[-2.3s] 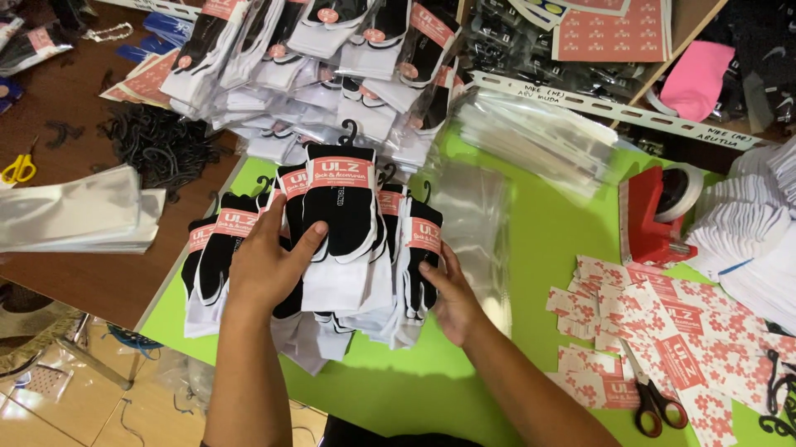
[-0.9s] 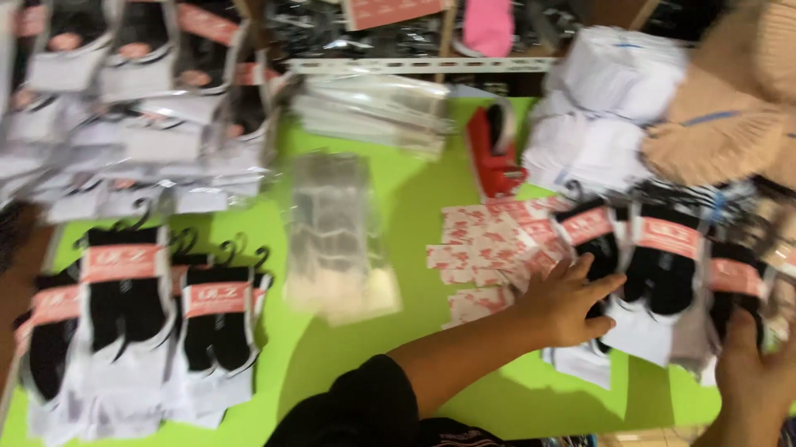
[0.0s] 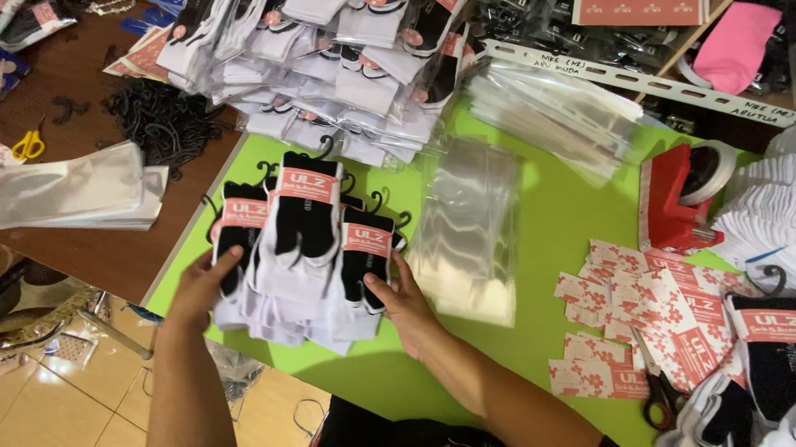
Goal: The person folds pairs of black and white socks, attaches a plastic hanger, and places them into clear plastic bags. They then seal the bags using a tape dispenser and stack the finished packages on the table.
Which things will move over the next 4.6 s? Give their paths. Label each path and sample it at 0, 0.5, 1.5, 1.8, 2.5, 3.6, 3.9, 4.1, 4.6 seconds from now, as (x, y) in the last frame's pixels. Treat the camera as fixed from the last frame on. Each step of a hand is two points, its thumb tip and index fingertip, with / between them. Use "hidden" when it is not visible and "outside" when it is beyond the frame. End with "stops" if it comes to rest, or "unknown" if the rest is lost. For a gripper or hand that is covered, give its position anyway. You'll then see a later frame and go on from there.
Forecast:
bundle of black and white socks: (302, 255) (313, 284) outside outside stops
black and white sock pair with hanger: hidden hidden hidden hidden (720, 320) (550, 373) (554, 342) (525, 329) (538, 337)
clear plastic bag: hidden hidden hidden (476, 224) (464, 224) (471, 225) (475, 226) (488, 227) (518, 237)
left hand: (249, 246)/(233, 248) (270, 344)/(267, 308) (671, 387)/(682, 340) (466, 285)/(462, 257) (457, 261)/(454, 260) (493, 277)/(504, 264) (498, 290)/(521, 266) (512, 271)/(512, 260) (530, 307)/(532, 297)
right hand: (367, 275)/(396, 253) (395, 324)/(412, 256) outside unknown

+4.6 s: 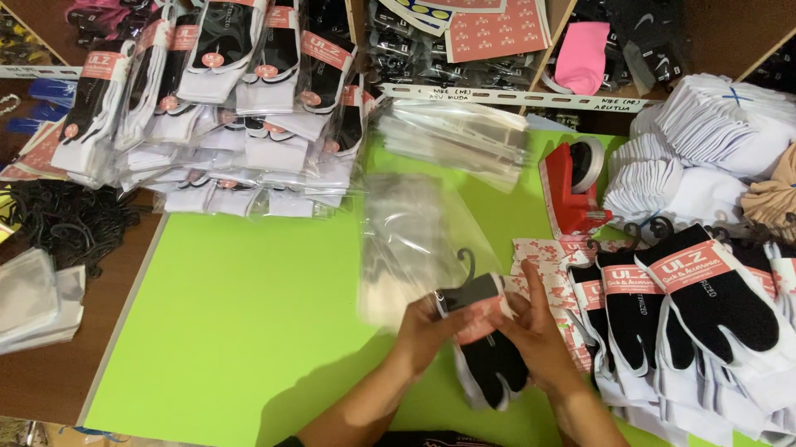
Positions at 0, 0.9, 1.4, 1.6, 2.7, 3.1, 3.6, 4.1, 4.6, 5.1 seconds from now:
black and white sock pair with hanger: (485, 341) (466, 394) (480, 368) (478, 366) (448, 342) (507, 351) (475, 367) (471, 364) (458, 363) (462, 360)
clear plastic bag: (448, 255) (461, 372) (480, 368) (478, 370) (447, 342) (507, 355) (475, 361) (474, 358) (458, 357) (462, 354)
left hand: (472, 316)/(472, 306) (447, 356)/(480, 339) (461, 373)/(509, 392) (431, 299)/(482, 325) (395, 269)/(396, 271) (462, 397)/(443, 302) (446, 318)/(461, 305) (447, 334)/(450, 328) (435, 339)/(441, 324) (445, 330)/(451, 311)
right hand: (491, 314)/(523, 260) (494, 418)/(513, 434) (509, 407)/(513, 407) (524, 422)/(531, 413) (499, 372)/(505, 377) (583, 357)/(564, 337) (523, 306)/(509, 306) (567, 214)/(604, 189) (576, 216)/(590, 197) (625, 216)/(619, 215)

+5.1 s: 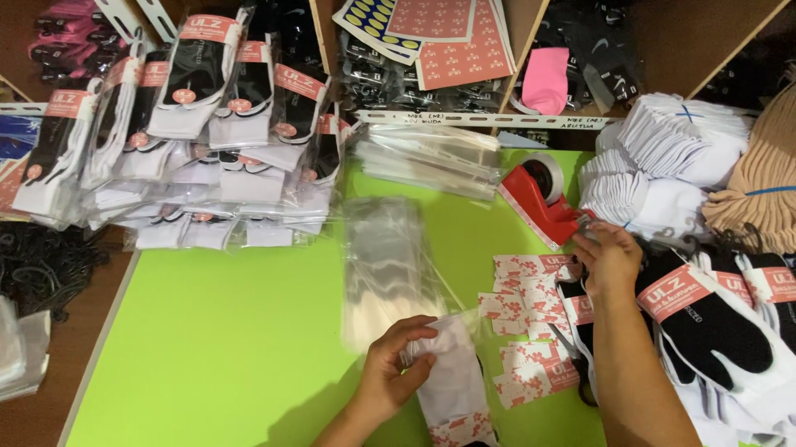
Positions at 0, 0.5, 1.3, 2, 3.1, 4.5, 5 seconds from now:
black and white sock pair with hanger: (450, 385) (450, 382) (308, 326) (259, 312) stops
black and white sock pair with hanger: (711, 329) (711, 329) (649, 334) (592, 397) (471, 360) hidden (456, 399)
clear plastic bag: (450, 379) (450, 376) (308, 326) (265, 312) stops
clear plastic bag: hidden hidden (394, 282) (392, 275) (428, 280) hidden (455, 396)
left hand: (431, 356)/(436, 336) (432, 352)/(435, 331) (308, 373)/(309, 341) (427, 328)/(423, 340) (443, 330)/(443, 316) unknown
right hand: (597, 229)/(591, 228) (582, 246)/(578, 244) (617, 319)/(639, 285) (613, 398)/(583, 388) (472, 339)/(485, 299) unknown

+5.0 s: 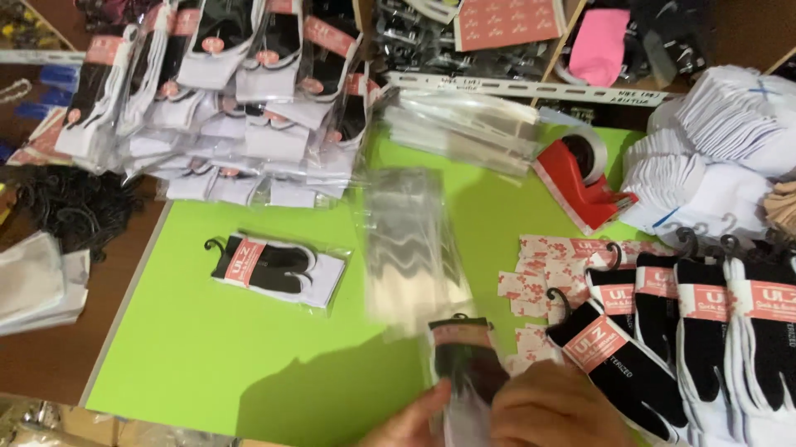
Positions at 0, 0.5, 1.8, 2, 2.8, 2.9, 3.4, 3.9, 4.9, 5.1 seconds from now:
black and white sock pair with hanger: (466, 372) (481, 375) (484, 358) (472, 364) (469, 366) (470, 369) (466, 365) (454, 362) (254, 248) (254, 248)
clear plastic bag: (466, 372) (482, 377) (487, 351) (473, 359) (472, 359) (474, 362) (468, 358) (454, 356) (260, 248) (260, 248)
red tape dispenser: (580, 179) (580, 179) (580, 179) (580, 179) (578, 173) (576, 165) (575, 156) stops
left hand: (448, 374)/(505, 381) (456, 301)/(455, 295) (462, 320)/(471, 304) (447, 310)/(468, 295) (444, 336)/(450, 321) (445, 337)/(451, 324) (439, 336)/(444, 319) (429, 329)/(431, 305) (394, 320)/(401, 302) (409, 305)/(405, 311)
right hand: (488, 434)/(506, 441) (488, 299)/(464, 276) (536, 315)/(549, 248) (519, 299)/(506, 289) (582, 208)/(606, 194) (583, 197)/(599, 179) (609, 185)/(610, 180) (601, 200)/(594, 200) (589, 349)/(598, 304) (628, 360)/(623, 316)

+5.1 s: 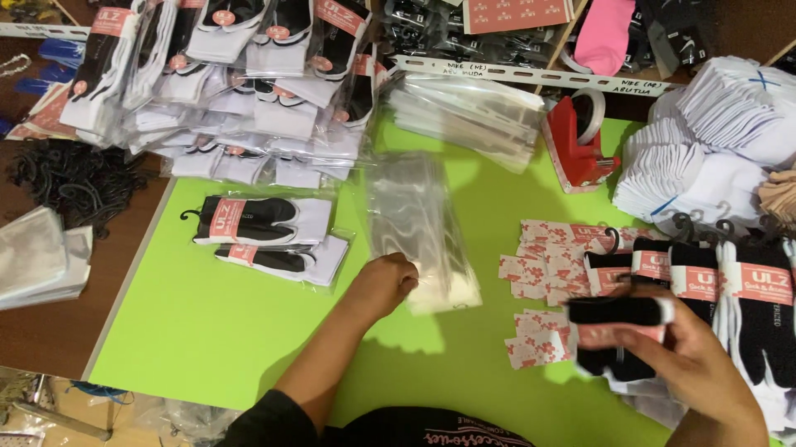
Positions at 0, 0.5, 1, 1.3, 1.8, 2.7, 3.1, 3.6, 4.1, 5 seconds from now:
black and white sock pair with hanger: (618, 341) (495, 351) (507, 348) (488, 344) (502, 344) (475, 373) (456, 367) (476, 359) (482, 370) (478, 333)
clear plastic bag: (417, 230) (420, 232) (426, 234) (438, 232) (442, 239) (471, 365) (457, 367) (476, 360) (482, 370) (480, 327)
left hand: (413, 283)/(408, 289) (434, 294)/(439, 295) (448, 302)/(464, 280) (453, 287)/(461, 282) (464, 299)/(460, 279) (439, 345)/(471, 327) (450, 355)/(486, 344) (444, 293)/(444, 286) (459, 295)/(457, 302) (456, 279)/(473, 264)
right hand: (625, 337)/(621, 295) (479, 324)/(472, 300) (497, 307)/(509, 266) (491, 321)/(518, 275) (509, 326)/(544, 263) (478, 371)/(486, 378) (483, 425)/(514, 429) (498, 314)/(475, 294) (472, 308)/(467, 289) (529, 269)/(512, 253)

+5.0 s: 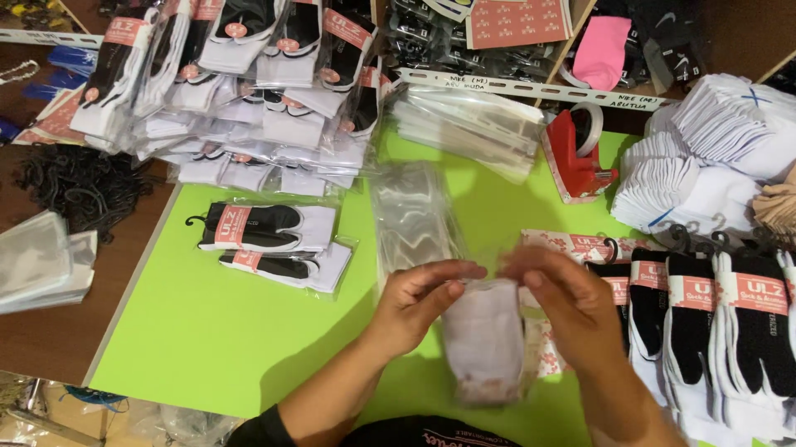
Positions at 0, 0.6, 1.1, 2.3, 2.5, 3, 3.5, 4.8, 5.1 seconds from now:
black and white sock pair with hanger: (483, 338) (480, 351) (471, 346) (474, 341) (473, 343) (472, 347) (468, 347) (299, 254) (299, 254)
black and white sock pair with hanger: hidden (761, 339) (761, 339) (761, 339) (761, 339) (761, 339) (761, 339) (751, 301) (704, 316)
clear plastic bag: (483, 333) (483, 346) (472, 340) (473, 333) (472, 336) (471, 339) (467, 340) (303, 260) (303, 260)
red tape dispenser: (577, 154) (576, 151) (573, 175) (495, 195) stops
left hand: (459, 285)/(475, 272) (459, 324)/(460, 307) (438, 322)/(450, 313) (442, 313)/(453, 300) (439, 315)/(450, 303) (441, 321)/(454, 309) (439, 319)/(432, 277) (416, 283)/(419, 289) (426, 285)/(419, 282)
right hand: (531, 276)/(514, 260) (576, 183)/(618, 159) (589, 217)/(612, 197) (550, 220)/(549, 221) (555, 217)/(548, 218) (555, 218)/(546, 220) (542, 267)/(530, 213) (700, 302)/(761, 291) (712, 341)/(720, 307)

